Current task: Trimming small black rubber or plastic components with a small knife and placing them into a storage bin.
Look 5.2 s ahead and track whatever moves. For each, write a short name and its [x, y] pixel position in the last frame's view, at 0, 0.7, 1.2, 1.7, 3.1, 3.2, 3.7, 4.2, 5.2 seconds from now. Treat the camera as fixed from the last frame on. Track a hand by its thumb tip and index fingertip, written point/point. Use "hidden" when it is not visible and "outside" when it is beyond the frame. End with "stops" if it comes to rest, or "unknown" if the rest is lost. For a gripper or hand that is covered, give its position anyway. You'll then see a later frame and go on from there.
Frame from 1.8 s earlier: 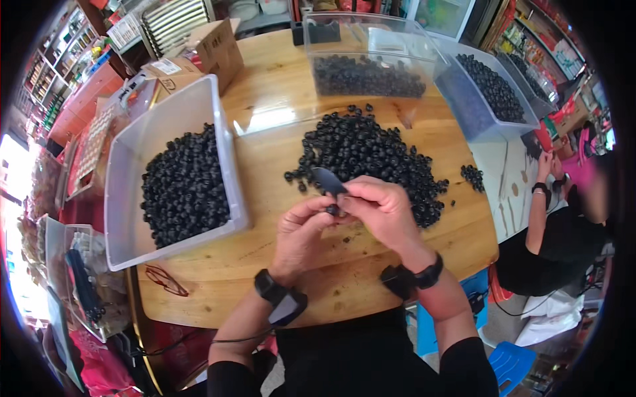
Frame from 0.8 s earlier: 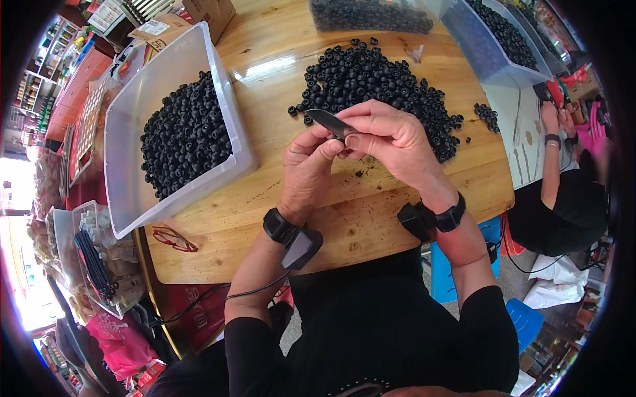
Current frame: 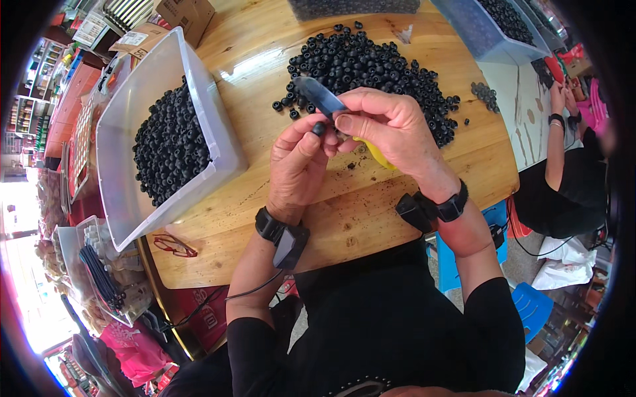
small knife with yellow handle: [345, 119] [369, 92] [369, 93] [372, 96] [344, 113] [344, 114] [334, 116] [335, 122] [334, 114]
small black rubber component: [294, 115] [294, 115] [294, 115] [299, 113] [314, 127] [316, 126] [316, 123] [318, 128] [323, 130]
left hand: [310, 138]/[321, 117] [164, 130]/[149, 111] [297, 118]/[293, 112] [300, 119]/[299, 109] [319, 138]/[317, 112] [319, 138]/[316, 110] [317, 133]/[311, 110] [317, 135]/[315, 113] [322, 139]/[322, 118]
right hand: [342, 121]/[328, 113] [367, 81]/[352, 67] [363, 86]/[348, 69] [365, 89]/[351, 74] [345, 118]/[330, 102] [342, 121]/[329, 104] [335, 123]/[322, 109] [341, 122]/[325, 108] [334, 119]/[324, 107]

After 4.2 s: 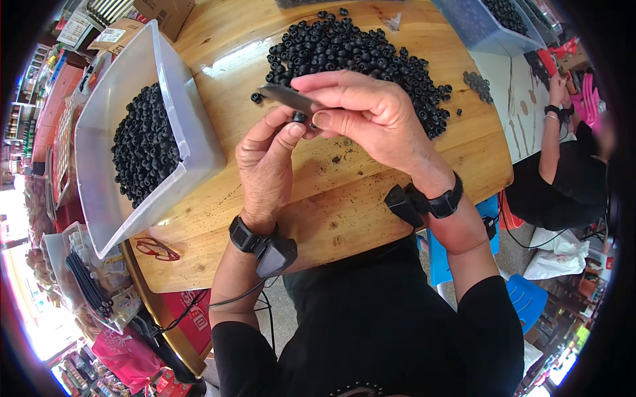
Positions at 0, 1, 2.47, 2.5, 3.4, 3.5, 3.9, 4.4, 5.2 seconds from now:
small knife with yellow handle: [318, 111] [316, 103] [332, 97] [333, 94] [356, 79] [353, 78] [353, 78] [327, 96] [327, 103]
small black rubber component: [256, 97] [256, 97] [256, 97] [256, 97] [256, 97] [256, 97] [275, 103] [304, 113] [302, 114]
left hand: [298, 127]/[296, 102] [304, 131]/[304, 107] [299, 130]/[306, 107] [304, 133]/[308, 110] [256, 125]/[258, 110] [274, 115]/[273, 105] [262, 100]/[250, 92] [304, 125]/[301, 98] [303, 123]/[302, 99]
right hand: [324, 111]/[306, 96] [317, 108]/[306, 96] [323, 99]/[310, 78] [324, 96]/[311, 75] [348, 69]/[334, 50] [345, 69]/[330, 50] [347, 69]/[333, 52] [326, 101]/[313, 87] [323, 106]/[310, 93]

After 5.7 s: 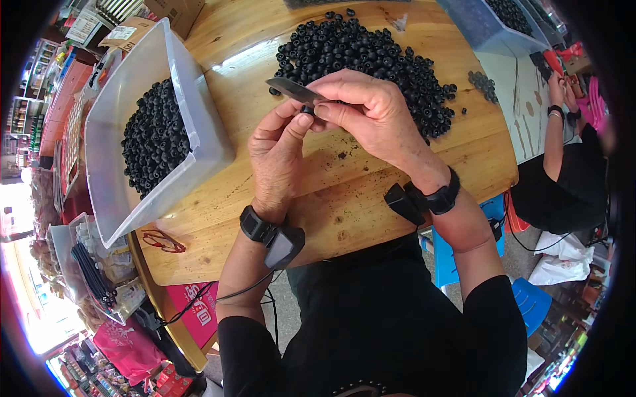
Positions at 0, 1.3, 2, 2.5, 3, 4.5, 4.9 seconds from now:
small knife with yellow handle: [323, 103] [334, 97] [325, 94] [356, 75] [402, 54] [326, 109] [325, 96]
left hand: [305, 119]/[304, 96] [297, 123]/[309, 98] [306, 116]/[307, 97] [166, 131]/[155, 109] [290, 134]/[288, 128] [302, 121]/[300, 99] [309, 122]/[308, 101]
right hand: [320, 108]/[307, 96] [326, 98]/[313, 89] [322, 97]/[310, 83] [349, 61]/[338, 46] [403, 31]/[394, 14] [322, 113]/[306, 97] [322, 103]/[311, 91]

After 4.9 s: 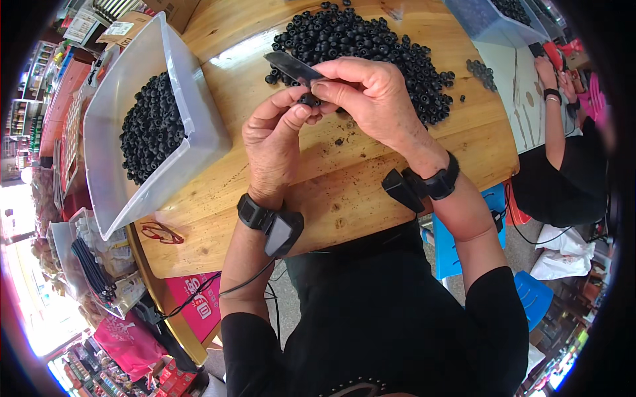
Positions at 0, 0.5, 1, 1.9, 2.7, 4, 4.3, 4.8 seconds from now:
small knife with yellow handle: [322, 82] [316, 90] [330, 88] [325, 81] [356, 60] [341, 72] [331, 81] [335, 80]
left hand: [306, 109]/[305, 88] [304, 109]/[303, 87] [291, 102]/[300, 81] [294, 103]/[305, 83] [162, 119]/[143, 101] [303, 94]/[302, 74] [306, 93]/[304, 71] [312, 93]/[302, 69]
right hand: [319, 89]/[308, 77] [316, 93]/[304, 78] [322, 86]/[309, 73] [319, 82]/[310, 72] [348, 43]/[335, 31] [339, 63]/[326, 51] [326, 80]/[314, 67] [328, 81]/[316, 67]

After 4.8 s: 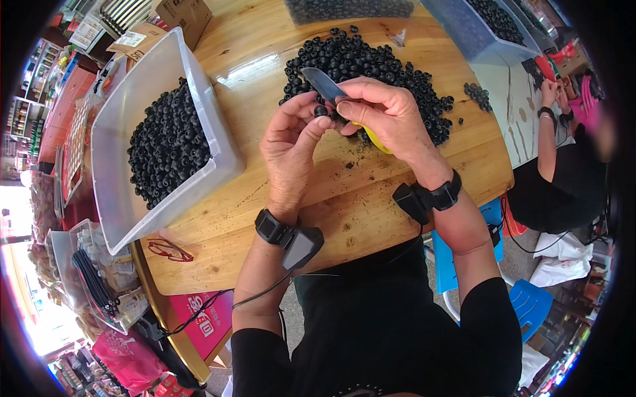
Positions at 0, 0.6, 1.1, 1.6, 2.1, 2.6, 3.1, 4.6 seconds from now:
small knife with yellow handle: [348, 108] [346, 106] [345, 102] [337, 106] [336, 112] [352, 105] [362, 96] [480, 98]
pile of small black components: [364, 79] [364, 79] [364, 79] [364, 79] [364, 79] [364, 79] [364, 79] [389, 95]
left hand: [326, 119]/[317, 96] [323, 123]/[318, 100] [330, 127]/[327, 105] [325, 125]/[323, 105] [321, 124]/[321, 107] [321, 124]/[324, 101] [322, 127]/[321, 102] [415, 174]/[436, 146]
right hand: [342, 108]/[331, 95] [343, 112]/[329, 94] [341, 106]/[331, 93] [337, 111]/[326, 96] [334, 114]/[323, 101] [344, 99]/[331, 88] [356, 85]/[342, 72] [493, 80]/[476, 63]

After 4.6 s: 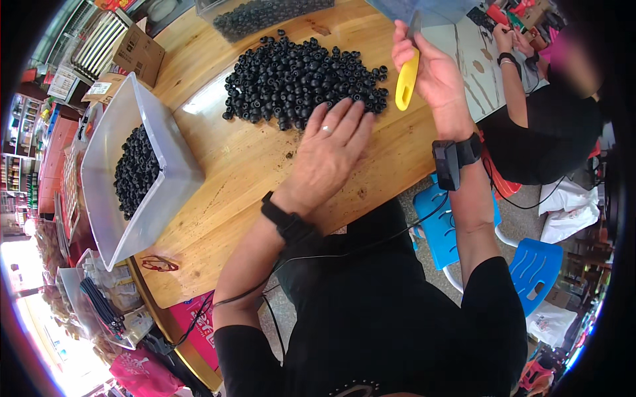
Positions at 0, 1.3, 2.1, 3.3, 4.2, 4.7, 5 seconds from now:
small knife with yellow handle: [410, 58] [427, 104] [426, 103] [426, 101] [426, 103] [393, 109] [375, 110]
pile of small black components: [301, 81] [290, 81] stops
left hand: [357, 149]/[367, 116] [389, 81]/[391, 62] [367, 83]/[375, 63] [391, 80]/[396, 76] [322, 112]/[322, 107] [289, 145]/[280, 143] [290, 141]/[278, 138]
right hand: [418, 35]/[396, 24] [435, 95]/[419, 82] [432, 92]/[418, 81] [432, 92]/[417, 81] [431, 92]/[417, 80] [396, 98]/[379, 88] [375, 99]/[358, 91]

